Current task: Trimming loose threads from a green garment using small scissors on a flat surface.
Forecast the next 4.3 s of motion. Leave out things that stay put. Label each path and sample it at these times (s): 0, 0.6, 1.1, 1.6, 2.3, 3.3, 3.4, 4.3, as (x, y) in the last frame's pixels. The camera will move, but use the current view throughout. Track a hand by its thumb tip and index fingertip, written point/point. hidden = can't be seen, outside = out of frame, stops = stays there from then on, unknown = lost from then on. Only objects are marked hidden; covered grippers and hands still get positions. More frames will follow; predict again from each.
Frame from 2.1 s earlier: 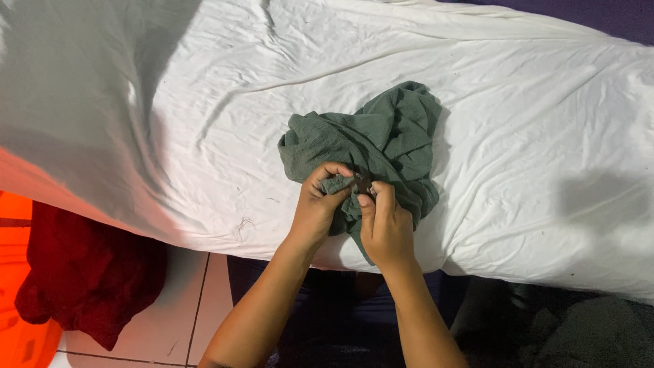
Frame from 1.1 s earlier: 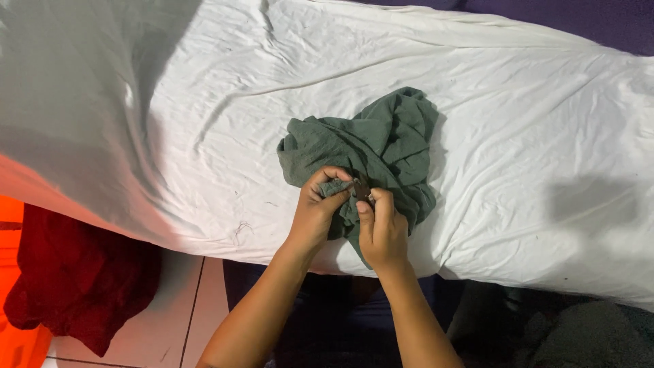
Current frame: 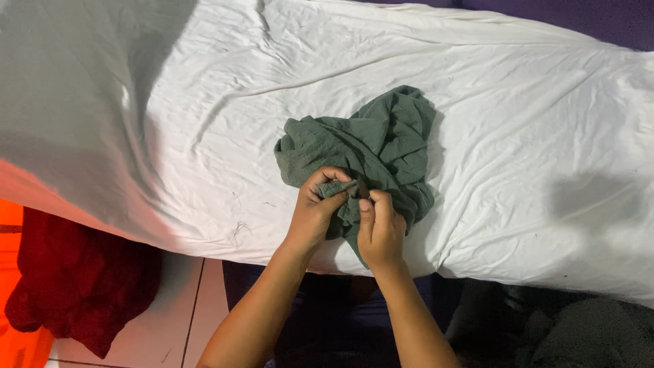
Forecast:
small thread snips with purple handle: (365, 192) (396, 194) (410, 180) (409, 180) (400, 188) (401, 160) (406, 162) (418, 183)
left hand: (352, 193)/(351, 181) (373, 172)/(371, 177) (363, 156)/(368, 170) (367, 167)/(372, 174) (370, 166)/(373, 165) (370, 180)/(376, 173) (371, 178)/(378, 171) (353, 193)/(355, 196)
right hand: (366, 201)/(365, 195) (373, 182)/(384, 176) (383, 170)/(392, 165) (393, 168)/(394, 170) (384, 169)/(393, 172) (391, 162)/(384, 171) (393, 165)/(384, 173) (405, 180)/(397, 184)

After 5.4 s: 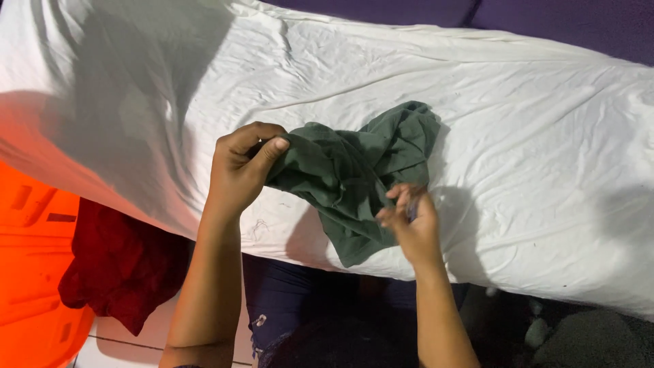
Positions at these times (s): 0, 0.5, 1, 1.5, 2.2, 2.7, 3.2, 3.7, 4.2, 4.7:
green garment: (355, 172) (364, 163) (367, 160) (363, 172) (366, 173) (370, 172) (371, 172) (373, 169) (372, 161) (372, 159)
small thread snips with purple handle: (413, 204) (395, 193) (414, 200) (438, 201) (459, 205) (466, 201) (472, 200) (464, 203) (373, 196) (374, 195)
left hand: (287, 138)/(289, 142) (343, 107)/(345, 105) (364, 187)/(374, 192) (335, 193)/(332, 198) (321, 192)/(319, 188) (322, 154)/(315, 140) (328, 143)/(341, 158) (356, 167)/(341, 165) (363, 171)/(348, 174) (365, 169)/(349, 179)
right hand: (384, 202)/(400, 200) (354, 181)/(372, 183) (370, 203)/(398, 210) (400, 200)/(423, 216) (421, 199)/(443, 216) (431, 194)/(449, 212) (438, 192)/(455, 209) (448, 194)/(452, 206) (364, 204)/(380, 191) (361, 203)/(378, 190)

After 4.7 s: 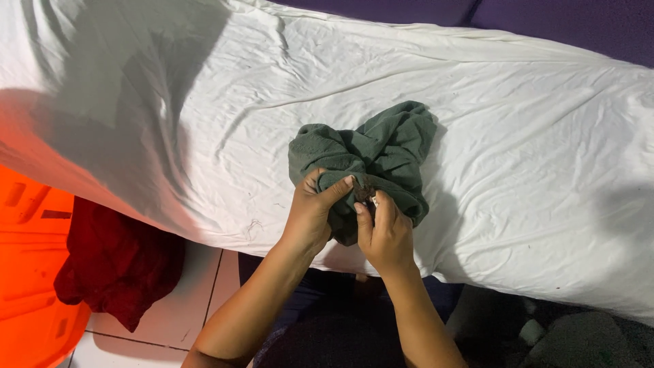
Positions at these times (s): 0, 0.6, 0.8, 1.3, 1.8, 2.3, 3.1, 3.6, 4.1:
small thread snips with purple handle: (368, 197) (370, 197) (378, 202) (369, 197) (371, 200) (371, 197) (372, 198) (371, 198) (399, 197)
right hand: (354, 205)/(372, 192) (363, 203)/(372, 194) (366, 204)/(379, 193) (356, 204)/(373, 193) (358, 205)/(373, 194) (359, 201)/(373, 193) (358, 203)/(373, 194) (358, 202)/(374, 192) (393, 206)/(389, 202)

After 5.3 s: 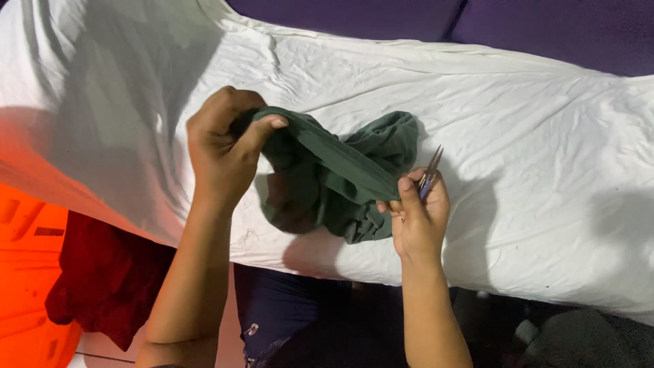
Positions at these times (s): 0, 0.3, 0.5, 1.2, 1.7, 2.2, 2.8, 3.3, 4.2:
green garment: (335, 174) (347, 182) (345, 181) (349, 180) (355, 172) (348, 183) (348, 186) (352, 184) (360, 179)
small thread snips with purple handle: (429, 176) (458, 179) (458, 179) (446, 183) (377, 193) (458, 169) (455, 186) (449, 185) (422, 183)
left hand: (289, 113)/(268, 106) (317, 177)/(309, 169) (305, 183)/(296, 174) (326, 166)/(322, 138) (354, 192)/(356, 180) (301, 198)/(301, 196) (298, 158)/(298, 164) (309, 158)/(313, 159) (333, 196)/(325, 186)
right hand: (404, 177)/(412, 175) (434, 181)/(441, 179) (433, 182)/(441, 180) (422, 180)/(431, 182) (353, 200)/(368, 190) (433, 173)/(440, 170) (431, 187)/(435, 183) (430, 186)/(431, 185) (397, 183)/(406, 185)

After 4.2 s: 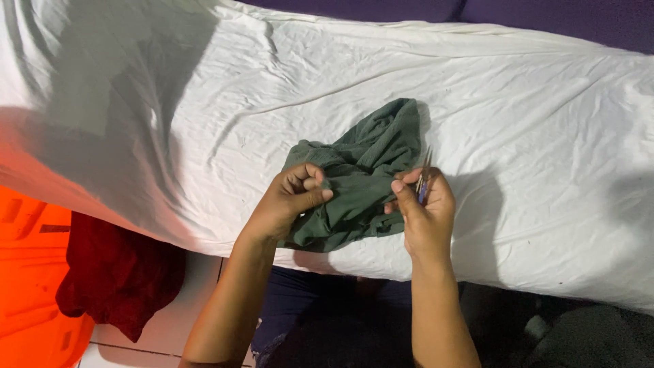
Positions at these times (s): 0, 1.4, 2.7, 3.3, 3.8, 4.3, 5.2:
green garment: (358, 176) (355, 167) stops
small thread snips with purple handle: (424, 180) (369, 203) (373, 207) (391, 197) (399, 189) (362, 215) (395, 203)
left hand: (330, 194)/(321, 184) (349, 192)/(349, 174) (343, 189)/(343, 171) (349, 196)/(345, 188) (353, 200)/(355, 183) stops
right hand: (397, 180)/(406, 182) (360, 208)/(366, 188) (362, 213)/(375, 194) (371, 196)/(371, 196) (380, 191)/(378, 189) (361, 223)/(374, 200) (366, 204)/(373, 187)

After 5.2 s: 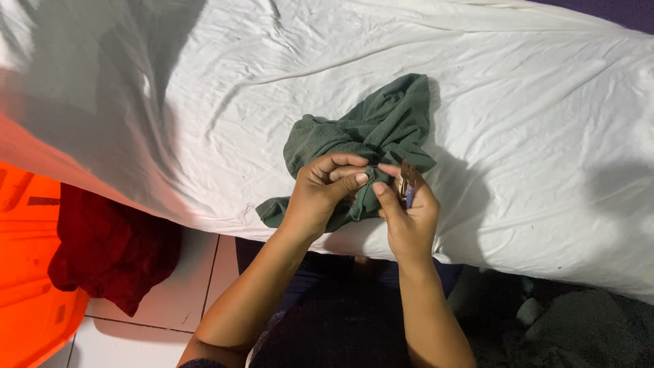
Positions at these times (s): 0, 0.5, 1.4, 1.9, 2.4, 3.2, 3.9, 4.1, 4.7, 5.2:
small thread snips with purple handle: (406, 184) (429, 167) (431, 163) (410, 198) (391, 180) (392, 172) (367, 188) (368, 187) (367, 187) (395, 187)
left hand: (366, 176)/(362, 163) (355, 200)/(357, 179) (341, 175)/(346, 171) (352, 185)/(352, 162) (346, 181)/(345, 165) (348, 175)/(353, 173) (343, 170)/(344, 172) (341, 171)/(345, 171) (356, 180)/(362, 179) (355, 178)/(361, 177)
right hand: (375, 183)/(383, 167) (403, 167)/(403, 168) (408, 168)/(409, 164) (384, 182)/(394, 179) (374, 181)/(372, 180) (374, 174)/(371, 176) (364, 194)/(368, 180) (364, 195)/(373, 179) (363, 199)/(376, 183) (393, 195)/(385, 189)

